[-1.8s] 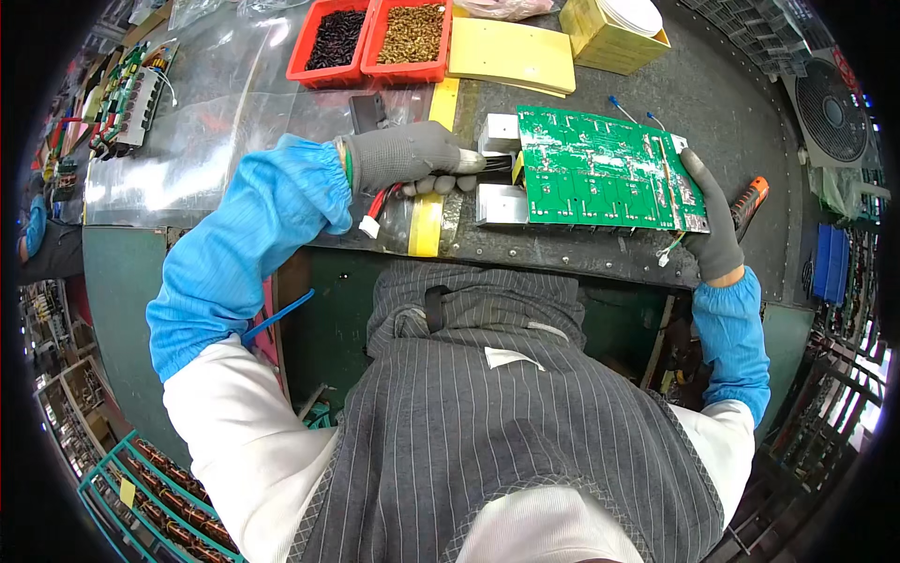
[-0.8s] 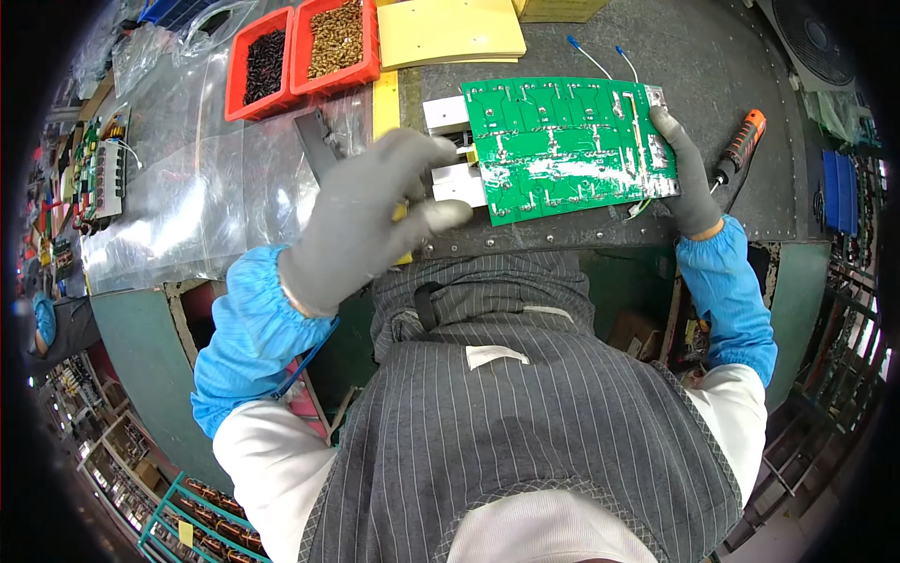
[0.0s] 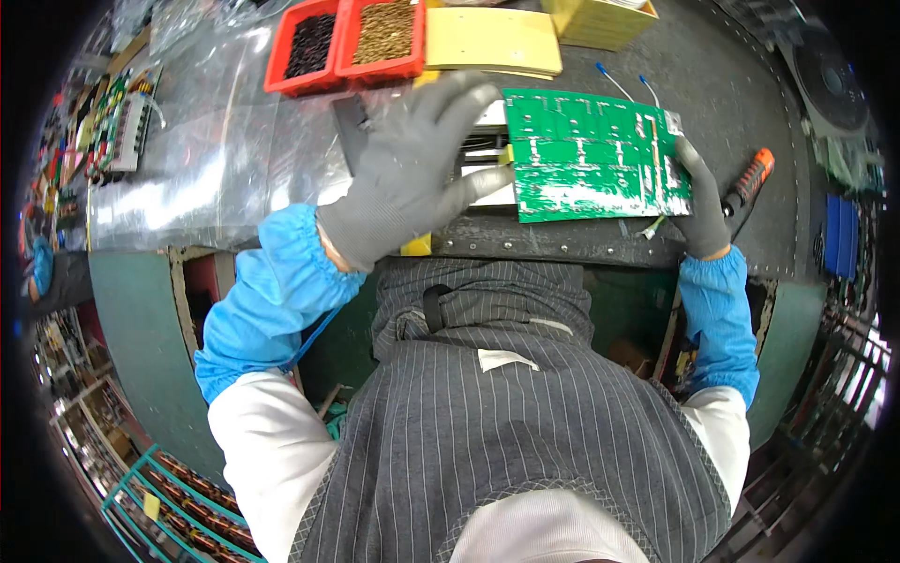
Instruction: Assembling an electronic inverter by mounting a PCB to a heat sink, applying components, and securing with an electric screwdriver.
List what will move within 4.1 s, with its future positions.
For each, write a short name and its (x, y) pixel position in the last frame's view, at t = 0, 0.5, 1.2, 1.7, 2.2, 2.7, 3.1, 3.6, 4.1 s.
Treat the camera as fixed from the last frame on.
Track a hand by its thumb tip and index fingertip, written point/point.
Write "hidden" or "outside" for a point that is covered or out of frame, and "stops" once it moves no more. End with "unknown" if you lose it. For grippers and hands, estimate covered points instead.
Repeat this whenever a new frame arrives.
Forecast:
left hand: (507, 172)/(492, 91) (464, 167)/(457, 145) (517, 221)/(518, 108) (520, 223)/(512, 107) (512, 222)/(510, 107) (529, 230)/(522, 103) (403, 47)/(413, 18) (399, 39)/(406, 31) (355, 3)/(378, 18)
right hand: (682, 143)/(651, 135) (680, 150)/(653, 143) (673, 149)/(640, 146) (674, 149)/(640, 146) (684, 151)/(647, 148) (735, 198)/(755, 195) (728, 179)/(760, 179) (730, 181)/(761, 178) (736, 180)/(765, 177)

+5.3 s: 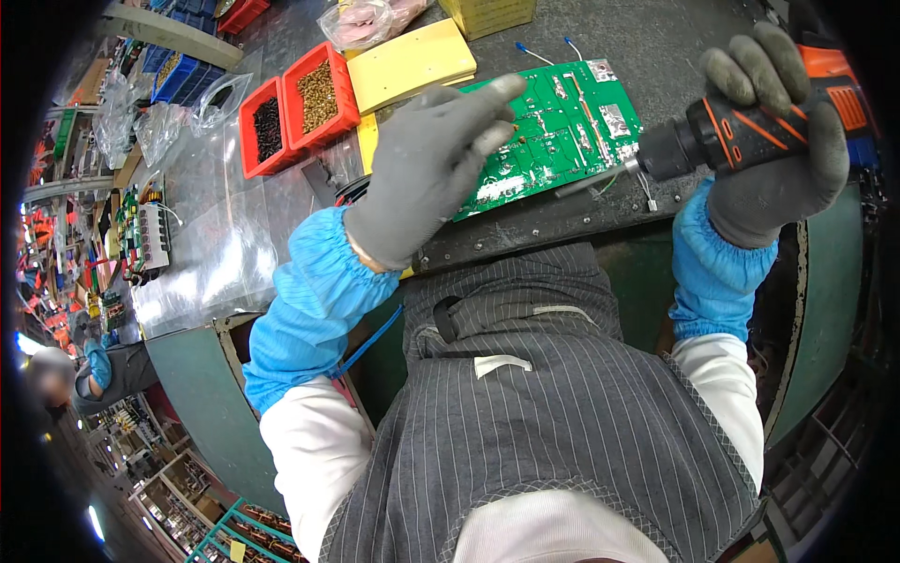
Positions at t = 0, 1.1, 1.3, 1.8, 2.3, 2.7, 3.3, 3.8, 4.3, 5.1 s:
green circuit board with aluminium heat sinks: (534, 141) (534, 141) (534, 141) (524, 139) (517, 141) (511, 142) (505, 141) stops
orange and black electric screwdriver: (766, 124) (735, 110) (729, 96) outside outside outside (587, 5) (638, 35) (562, 11) (452, 5)
small brass screw: hidden hidden hidden hidden hidden hidden hidden (520, 147) (494, 152) (465, 106)
left hand: (500, 135)/(523, 85) (498, 190)/(479, 118) (508, 188)/(469, 100) (483, 226)/(438, 110) (486, 223)/(439, 109) (480, 224)/(434, 118) (475, 185)/(455, 128) (489, 172)/(477, 148) (479, 165)/(466, 143) (479, 219)/(432, 114)
right hand: (834, 148)/(806, 73) (817, 123)/(783, 72) (815, 106)/(781, 57) unknown

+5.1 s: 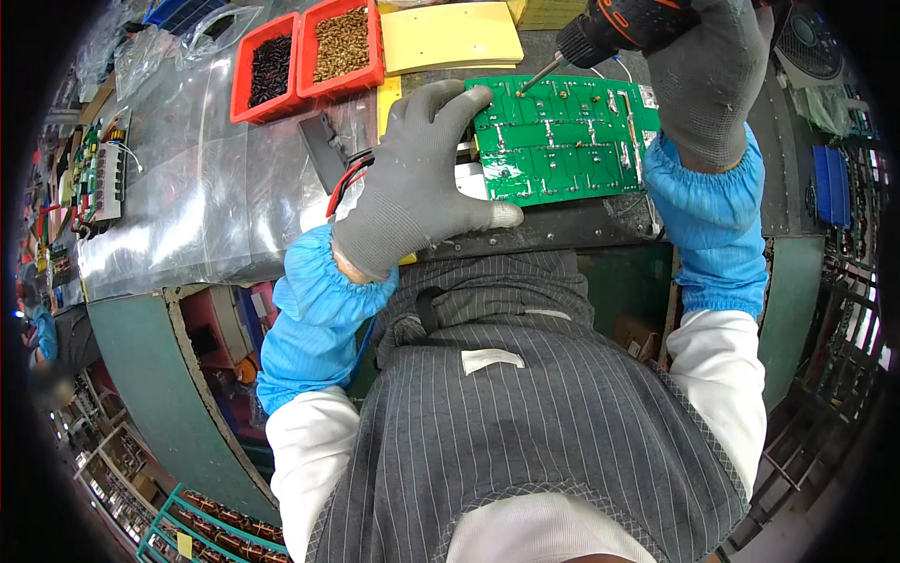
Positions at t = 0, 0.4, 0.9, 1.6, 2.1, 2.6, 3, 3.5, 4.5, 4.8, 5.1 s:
green circuit board with aluminium heat sinks: (551, 142) (551, 142) (561, 141) (580, 143) (580, 143) (580, 143) (557, 141) (559, 144) (571, 148) stops
orange and black electric screwdriver: (654, 17) (588, 5) (774, 89) (782, 154) (778, 155) (773, 157) (731, 149) (736, 193) (796, 120) (786, 109) (796, 135)
small brass screw: hidden hidden hidden (546, 145) (546, 148) (549, 167) (535, 173) (541, 180) stops
left hand: (503, 213)/(480, 93) (502, 216)/(480, 94) (513, 228)/(484, 94) (561, 165)/(560, 135) (551, 160)/(549, 140) (493, 202)/(482, 132) (465, 209)/(474, 151) (471, 212)/(480, 155) (480, 207)/(478, 143) (533, 176)/(530, 132) (554, 151)/(546, 116)

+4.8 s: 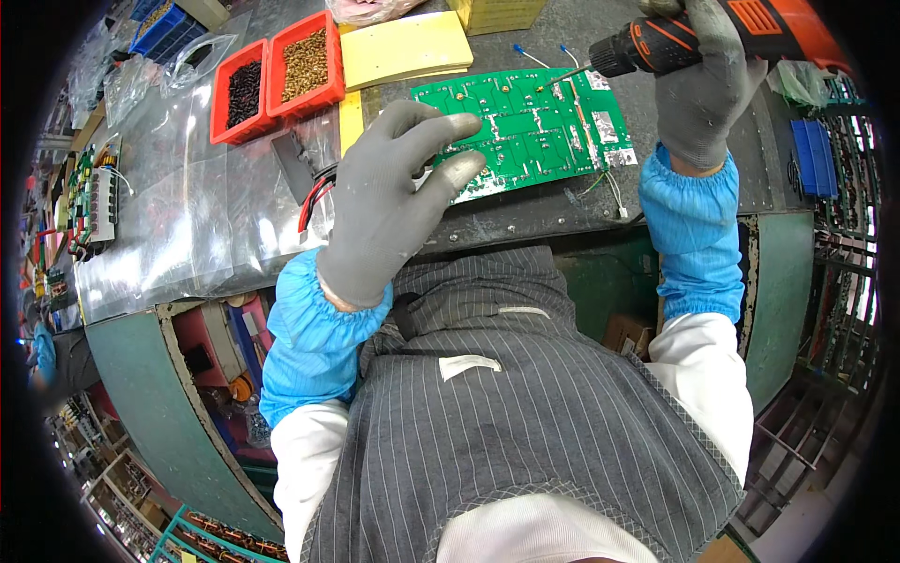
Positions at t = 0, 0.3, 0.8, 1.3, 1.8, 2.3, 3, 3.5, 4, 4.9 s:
green circuit board with aluminium heat sinks: (513, 134) (513, 134) (513, 134) (513, 134) (513, 134) (516, 131) (515, 139) (508, 153) (490, 131) (479, 113)
orange and black electric screwdriver: (696, 38) (700, 56) (680, 84) (653, 82) (634, 110) (722, 62) (642, 61) stops
small brass screw: hidden hidden (500, 128) (533, 158) (531, 164) (535, 161) hidden hidden hidden hidden
left hand: (475, 166)/(469, 125) (497, 140)/(487, 109) (506, 146)/(490, 122) (428, 178)/(410, 154) (423, 188)/(410, 169) (386, 190)/(371, 162) (351, 143)/(358, 128) (405, 168)/(410, 145) (398, 173)/(382, 115) (412, 165)/(387, 113)
right hand: outside (745, 4)/outside (770, 18)/outside (689, 6)/outside (647, 19)/(642, 12) (722, 7)/outside (592, 96)/(588, 85) (631, 166)/(636, 151) outside outside

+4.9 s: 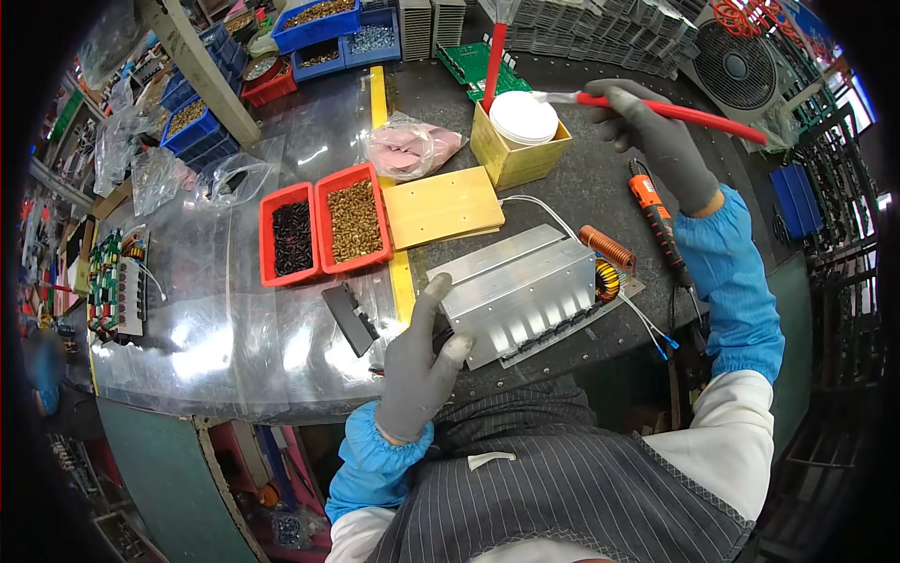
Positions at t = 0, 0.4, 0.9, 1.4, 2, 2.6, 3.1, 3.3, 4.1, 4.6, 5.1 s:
green circuit board with aluminium heat sinks: (526, 293) (519, 291) (507, 290) (508, 290) (517, 289) (515, 291) (513, 291) (513, 291) (526, 286) (532, 317) (527, 337)
red-handled paste brush: (654, 110) (587, 73) (577, 99) (584, 190) (628, 249) (610, 315) (606, 333) (610, 339) (682, 289) (690, 247) (599, 298)
left hand: (471, 335)/(439, 282) (473, 331)/(442, 281) (476, 326)/(446, 274) (476, 325)/(445, 275) (465, 313)/(432, 260) (472, 321)/(435, 265) (476, 323)/(440, 267) (472, 324)/(436, 265) (459, 325)/(430, 266) (484, 383)/(416, 295) (487, 386)/(448, 300)
right hand: (619, 89)/(592, 88) (547, 92)/(546, 93) (538, 110)/(543, 111) (560, 155)/(560, 140) (611, 247)/(590, 220) (565, 320)/(551, 295) (554, 327)/(541, 305) (558, 327)/(542, 305) (636, 272)/(629, 260) (667, 225)/(658, 197) (576, 279)/(579, 239)

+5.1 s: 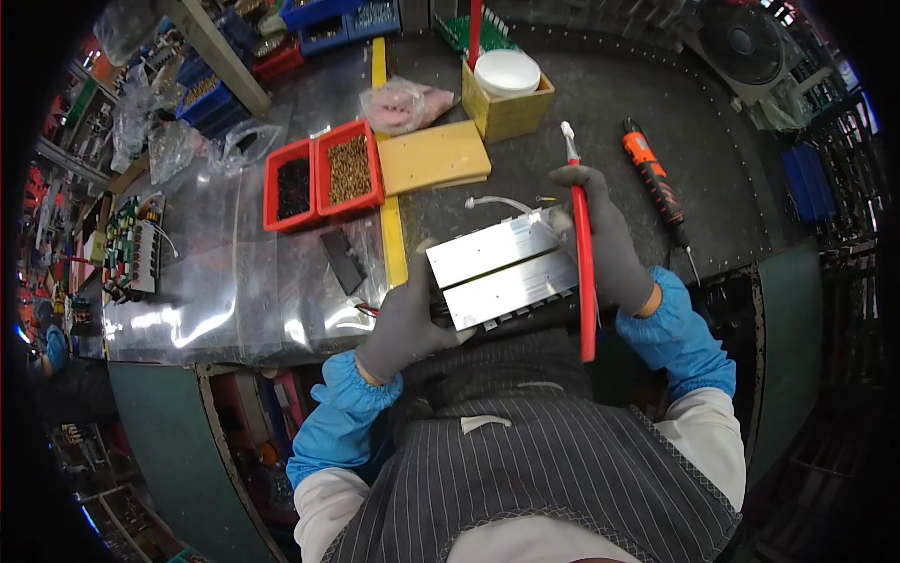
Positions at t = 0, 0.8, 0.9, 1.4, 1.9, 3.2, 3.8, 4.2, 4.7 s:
green circuit board with aluminium heat sinks: (503, 270) (505, 215) (506, 219) (503, 207) (498, 209) (489, 209) (485, 216) (482, 217) (490, 212)
red-handled paste brush: (582, 239) (658, 127) (637, 70) (571, 30) (575, 126) (576, 164) (546, 145) (539, 149) (572, 132)
left hand: (470, 329)/(432, 239) (474, 285)/(413, 208) (474, 289)/(416, 210) (477, 284)/(419, 211) (476, 284)/(418, 208) (476, 281)/(466, 274) (477, 280)/(438, 235) stops
right hand: (558, 219)/(559, 180) (604, 94)/(592, 72) (579, 60)/(567, 50) (529, 55)/(529, 55) (544, 98)/(528, 80) (535, 178)/(517, 180) (508, 147)/(511, 162) (498, 161)/(510, 172) (536, 144)/(541, 153)

